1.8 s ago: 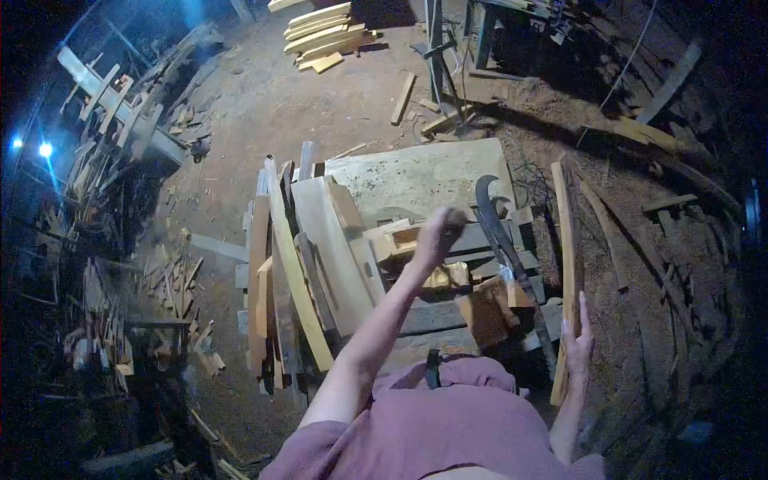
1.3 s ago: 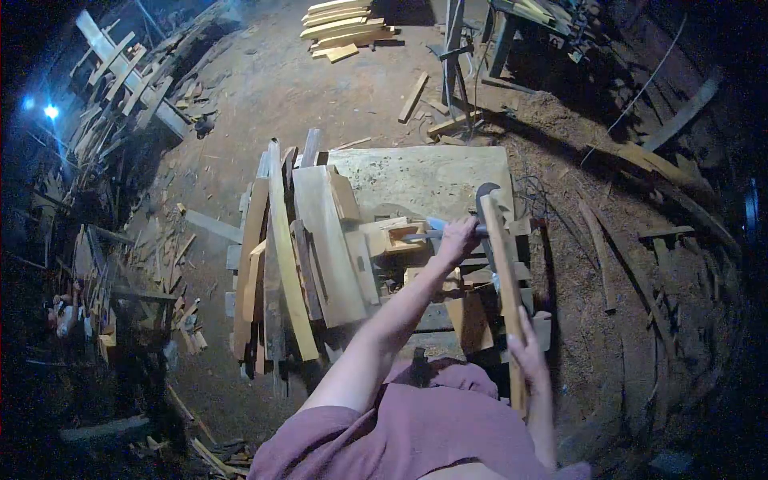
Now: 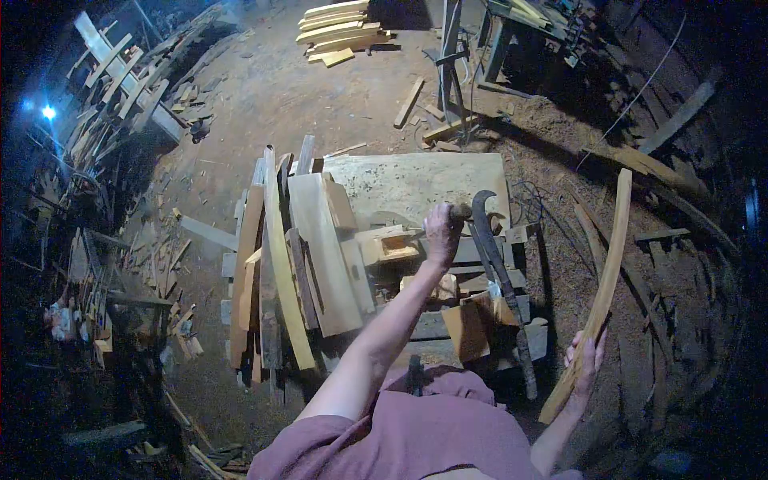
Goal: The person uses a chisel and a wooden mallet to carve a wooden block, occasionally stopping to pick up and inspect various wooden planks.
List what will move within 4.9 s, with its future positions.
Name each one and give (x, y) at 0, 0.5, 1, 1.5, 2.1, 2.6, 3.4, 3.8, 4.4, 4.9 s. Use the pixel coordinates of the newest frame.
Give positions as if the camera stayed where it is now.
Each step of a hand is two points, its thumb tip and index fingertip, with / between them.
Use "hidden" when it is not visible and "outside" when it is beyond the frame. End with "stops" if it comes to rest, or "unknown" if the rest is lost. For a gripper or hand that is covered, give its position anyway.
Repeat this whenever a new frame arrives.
wood-handled chisel: (442, 221) (446, 219) (446, 223) (447, 221) (322, 254) (363, 256) (364, 250) (417, 269) (420, 274) (415, 264)
long curved wooden stick (mallet): (604, 294) (508, 291) (501, 290) (521, 282) (538, 292) (490, 307) (493, 355) (497, 344) (495, 323) (456, 319)
left hand: (460, 217)/(453, 209) (465, 218)/(457, 205) (468, 222)/(461, 212) (468, 219)/(462, 210) (321, 245)/(324, 248) (370, 261)/(365, 246) (384, 256)/(376, 242) (443, 282)/(453, 268) (431, 294)/(444, 272) (433, 282)/(433, 264)
right hand: (593, 339)/(600, 320) (510, 328)/(523, 301) (503, 329)/(513, 299) (518, 318)/(528, 292) (536, 322)/(546, 299) (490, 347)/(501, 319) (474, 396)/(494, 376) (478, 384)/(500, 365) (482, 368)/(503, 344) (445, 374)/(467, 348)

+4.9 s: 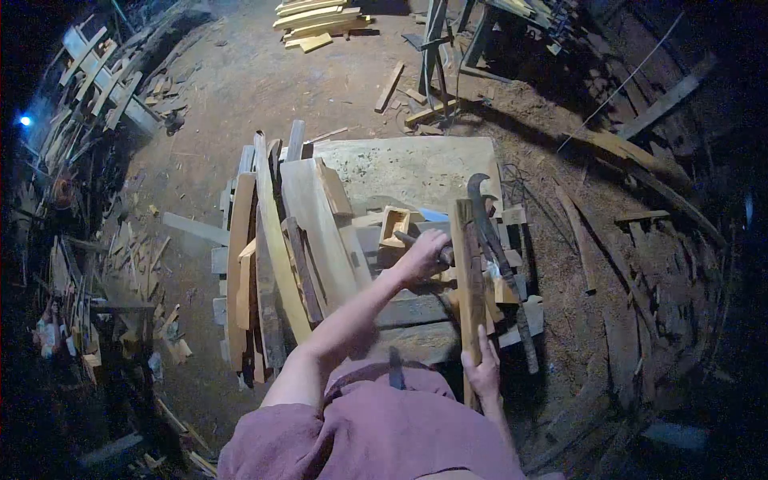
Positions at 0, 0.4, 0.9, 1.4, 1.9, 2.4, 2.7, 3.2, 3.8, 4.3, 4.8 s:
wood-handled chisel: (427, 247) (424, 272) (428, 263) (415, 272) (394, 281) (393, 273) (393, 268) (391, 287) (372, 265) (404, 223) (449, 225)
long curved wooden stick (mallet): (469, 300) (506, 303) (535, 300) (480, 281) (474, 262) (391, 310) (404, 311) (470, 254) (446, 281) (493, 281) (521, 277)
left hand: (446, 265)/(446, 247) (439, 289)/(447, 279) (446, 279)/(450, 265) (434, 285)/(432, 268) (414, 276)/(402, 264) (402, 261)/(398, 255) (404, 276)/(393, 261) (410, 279)/(396, 269) (390, 263)/(378, 252) (420, 216)/(417, 210) (477, 225)/(473, 207)
right hand: (464, 354)/(481, 328) (490, 354)/(512, 329) (502, 359)/(529, 335) (469, 355)/(488, 328) (487, 329)/(495, 295) (471, 329)/(462, 320) (493, 351)/(476, 320) (500, 306)/(502, 266) (467, 350)/(483, 314) (497, 332)/(517, 295) (522, 321)/(540, 294)

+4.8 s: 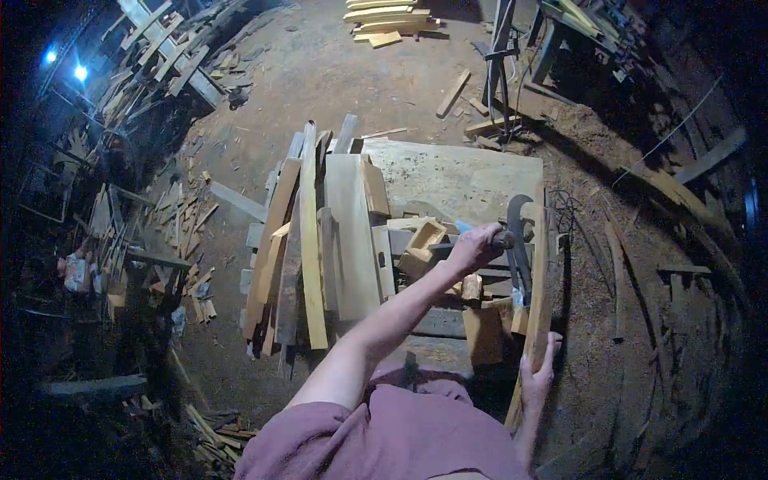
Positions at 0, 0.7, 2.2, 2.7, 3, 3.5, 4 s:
wood-handled chisel: (473, 244) (461, 241) (412, 232) (401, 237) (390, 234) (385, 239) (449, 246)
long curved wooden stick (mallet): (536, 312) (508, 282) (507, 294) (516, 295) (509, 301) (511, 306) (521, 309)
hollowed wooden block: (422, 244) (422, 244) (425, 236) (416, 243) (408, 240) (407, 242) (401, 241)
left hand: (502, 248)/(500, 229) (492, 242)/(489, 228) (417, 241)/(419, 229) (414, 249)/(399, 237) (402, 246)/(397, 241) (398, 245)/(389, 240) (471, 260)/(480, 243)
right hand: (525, 358)/(552, 335) (499, 336)/(523, 305) (494, 357)/(520, 329) (503, 350)/(526, 325) (495, 351)/(520, 325) (496, 350)/(520, 325) (507, 349)/(531, 324)

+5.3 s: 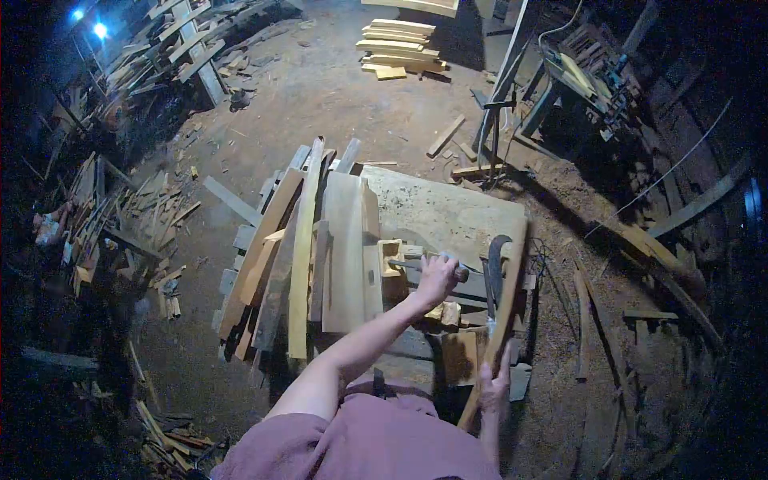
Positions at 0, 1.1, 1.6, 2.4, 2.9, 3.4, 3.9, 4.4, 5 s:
wood-handled chisel: (432, 269) (392, 233) (418, 243) (354, 258) (365, 264) (354, 261) (380, 258) (399, 252) (509, 290)
long curved wooden stick (mallet): (503, 322) (496, 320) (470, 286) (485, 325) (383, 305) (477, 280) (524, 345) (545, 340) (562, 325)
hollowed wooden block: (391, 263) (391, 263) (391, 263) (391, 263) (391, 263) (391, 263) (392, 260) (422, 279) (401, 275)
left hand: (450, 280)/(456, 264) (408, 231)/(396, 231) (438, 239)/(427, 228) (364, 256)/(361, 253) (372, 260)/(366, 256) (352, 262)/(349, 256) (392, 263)/(385, 251) (425, 258)/(432, 258) (525, 293)/(534, 285)
right hand: (482, 365)/(504, 344) (485, 366)/(509, 340) (458, 343)/(479, 311) (470, 368)/(492, 344) (435, 366)/(444, 334) (476, 362)/(493, 328) (506, 392)/(526, 371) (532, 383)/(550, 363) (556, 363)/(568, 343)

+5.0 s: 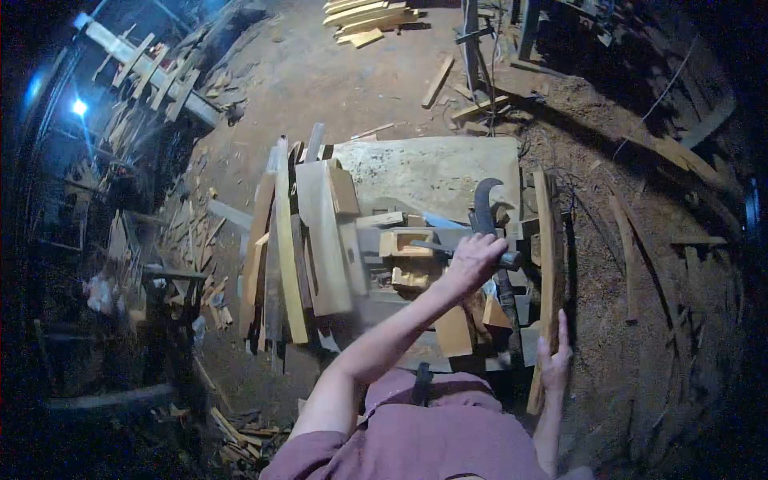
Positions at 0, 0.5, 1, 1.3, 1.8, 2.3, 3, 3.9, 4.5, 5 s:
wood-handled chisel: (468, 252) (462, 246) (455, 240) (449, 239) (446, 241) (448, 241) (435, 240) (343, 235) hidden hidden
long curved wooden stick (mallet): (550, 288) (586, 297) (519, 297) (502, 297) (552, 297) (517, 300) (538, 294) (509, 278) (267, 263) (292, 251)
left hand: (491, 253)/(502, 241) (485, 248)/(487, 237) (478, 240)/(477, 233) (472, 239)/(471, 229) (470, 241)/(469, 232) (474, 239)/(472, 234) (459, 234)/(457, 231) (350, 222)/(350, 228) (336, 240)/(334, 234) (340, 295)/(331, 283)
right hand: (541, 339)/(560, 310) (572, 348)/(595, 322) (522, 350)/(534, 324) (503, 339)/(515, 309) (547, 336)/(560, 309) (523, 344)/(528, 320) (529, 325)/(538, 299) (515, 316)/(521, 286) (329, 298)/(285, 258) (311, 263)/(283, 253)

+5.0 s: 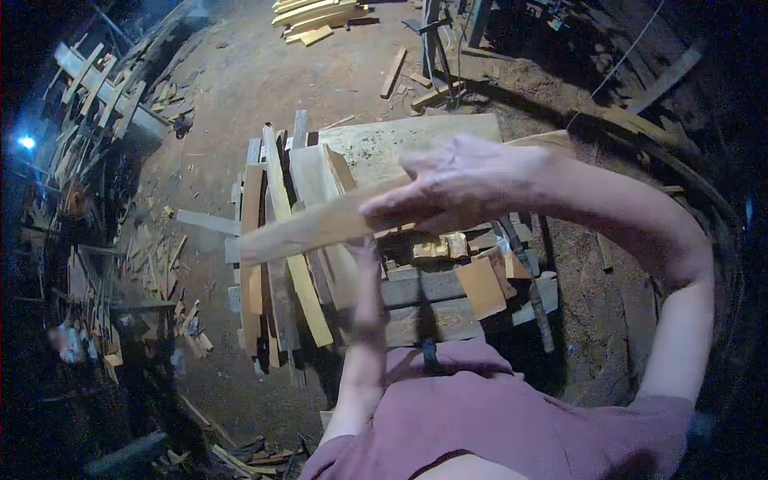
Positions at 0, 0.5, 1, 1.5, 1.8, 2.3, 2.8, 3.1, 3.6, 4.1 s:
wood-handled chisel: hidden (362, 236) (348, 223) (370, 223) (367, 229) (399, 214) (433, 199) (472, 202) (472, 199) (466, 196)
long curved wooden stick (mallet): (396, 202) (417, 198) (500, 175) (354, 248) (413, 259) (419, 243) (562, 239) (575, 253) (601, 245) (555, 243)
left hand: (364, 280)/(352, 269) (346, 223)/(357, 214) (349, 209)/(354, 210) (363, 229)/(364, 224) (371, 227)/(368, 227) (352, 235)/(351, 228) (450, 193)/(444, 192) (501, 207)/(500, 200) (498, 193)/(497, 187) (490, 189)/(490, 183)
right hand: (422, 211)/(383, 206) (426, 227)/(390, 205) (531, 284)/(538, 228) (455, 292)/(447, 264) (444, 274)/(405, 271) (466, 280)/(439, 248) (551, 286)/(569, 257) (564, 299)/(581, 276) (585, 288)/(601, 275) (547, 276)/(559, 261)

